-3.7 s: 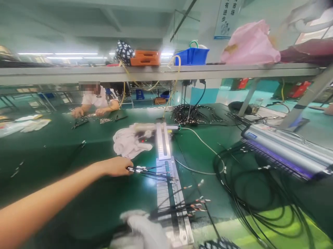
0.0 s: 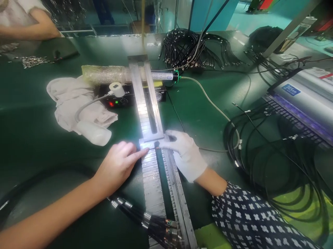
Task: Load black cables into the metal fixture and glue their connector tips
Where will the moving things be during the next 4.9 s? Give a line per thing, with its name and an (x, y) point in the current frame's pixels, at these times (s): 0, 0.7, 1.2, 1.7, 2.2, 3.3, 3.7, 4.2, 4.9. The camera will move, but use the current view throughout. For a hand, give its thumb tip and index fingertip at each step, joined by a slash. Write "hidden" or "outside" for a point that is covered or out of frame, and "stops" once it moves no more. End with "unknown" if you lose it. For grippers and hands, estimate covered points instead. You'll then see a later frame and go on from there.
bundle of black cables with metal connectors: (68, 168) (19, 200) (71, 197) (22, 202) (39, 179) (62, 174) (60, 177) (43, 183) (58, 178)
left hand: (137, 155)/(148, 151) (87, 213)/(85, 223) (82, 201)/(80, 195) (122, 186)/(120, 188) (120, 174)/(121, 175) (132, 157)/(145, 155) (134, 161)/(146, 155) (133, 184)/(136, 177) (142, 160)/(148, 159)
right hand: (171, 148)/(157, 146) (174, 148)/(159, 147) (174, 148)/(159, 147) (174, 148)/(158, 146) (174, 147)/(159, 146) (174, 146)/(160, 146) (174, 146)/(160, 145) (179, 155)/(167, 151) (178, 155)/(166, 153)

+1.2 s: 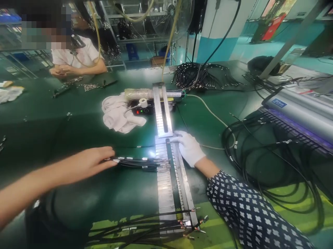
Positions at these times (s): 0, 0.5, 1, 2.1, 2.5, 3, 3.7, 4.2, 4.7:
bundle of black cables with metal connectors: (116, 160) (97, 154) (102, 147) (113, 146) (112, 147) (105, 148) (112, 147) stops
left hand: (122, 163)/(119, 162) (144, 160)/(141, 164) (141, 156)/(141, 158) (150, 146)/(158, 145) (151, 148)/(159, 146) (150, 162)/(152, 159) (157, 147)/(161, 148) stops

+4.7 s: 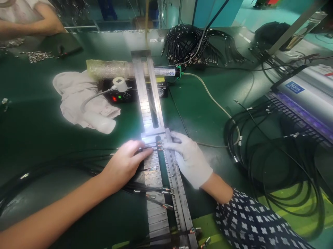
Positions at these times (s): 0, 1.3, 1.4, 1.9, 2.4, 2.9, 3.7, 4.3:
bundle of black cables with metal connectors: (69, 163) (67, 164) (67, 163) (68, 162) (57, 168) (41, 177) (45, 177) (62, 169)
left hand: (141, 153)/(152, 151) (142, 156)/(151, 155) (142, 156)/(152, 155) (147, 155)/(152, 154) (143, 166)/(153, 156) (117, 192)/(119, 187) (145, 184)/(151, 182) (137, 177)/(146, 171)
right hand: (174, 151)/(161, 147) (176, 150)/(163, 147) (177, 150)/(163, 147) (175, 150)/(162, 148) (168, 154)/(159, 152) (166, 159)/(163, 142) (182, 155)/(175, 146) (182, 157)/(172, 151)

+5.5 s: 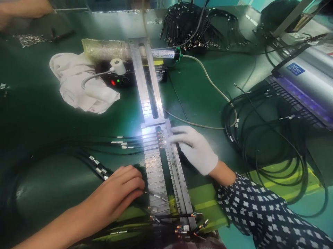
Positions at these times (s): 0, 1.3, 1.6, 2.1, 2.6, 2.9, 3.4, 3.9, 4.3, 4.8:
bundle of black cables with metal connectors: (67, 144) (69, 142) (75, 141) (78, 140) (67, 145) (60, 151) (69, 147) (76, 142) stops
left hand: (139, 187)/(142, 193) (137, 156)/(148, 153) (143, 154)/(153, 151) (143, 158)/(153, 152) (136, 165)/(149, 157) (126, 185)/(126, 189) (148, 162)/(155, 161) (144, 160)/(153, 155) (142, 163)/(153, 155) (142, 163)/(153, 156)
right hand: (180, 141)/(168, 142) (181, 138)/(171, 139) (181, 138)/(171, 139) (179, 145)/(166, 148) (175, 149)/(166, 152) (173, 149)/(167, 152) (178, 147)/(167, 151) stops

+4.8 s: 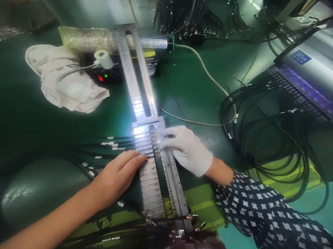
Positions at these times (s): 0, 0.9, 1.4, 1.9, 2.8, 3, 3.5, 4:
bundle of black cables with metal connectors: (54, 147) (31, 164) (31, 161) (41, 154) (42, 154) (38, 157) (27, 169) (34, 163)
left hand: (135, 166)/(146, 158) (127, 209)/(134, 209) (129, 172)/(145, 166) (134, 170)/(145, 163) (142, 187)/(145, 167) (135, 191)/(151, 170) (124, 212)/(133, 208) (138, 178)/(146, 174)
right hand: (174, 145)/(161, 150) (175, 154)/(165, 156) (177, 152)/(165, 155) (177, 152)/(165, 155) (179, 158)/(162, 164) (177, 157)/(162, 163) (173, 158)/(163, 163) (174, 155)/(163, 158)

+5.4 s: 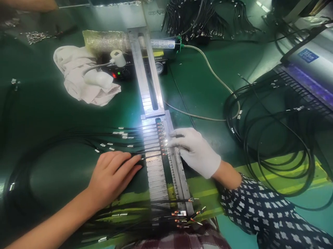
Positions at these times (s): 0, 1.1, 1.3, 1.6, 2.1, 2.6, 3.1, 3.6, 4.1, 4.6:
bundle of black cables with metal connectors: (68, 135) (68, 132) (72, 131) (71, 131) (57, 139) (36, 148) (25, 145) (29, 142) (52, 131) (65, 127)
left hand: (135, 162)/(139, 158) (139, 167)/(150, 154) (141, 169)/(151, 158) (141, 170)/(151, 158) (139, 165)/(148, 153) (108, 219)/(119, 213) (73, 206)/(80, 211) (97, 188)/(102, 184) (134, 159)/(148, 155) (134, 154)/(150, 150)
right hand: (182, 146)/(168, 148) (183, 147)/(167, 147) (184, 147)/(167, 147) (173, 145)/(167, 139) (168, 136)/(164, 134) (170, 139)/(165, 138) (169, 142)/(165, 140) (170, 140)/(165, 138) (177, 136)/(170, 134) (174, 139)/(167, 136)

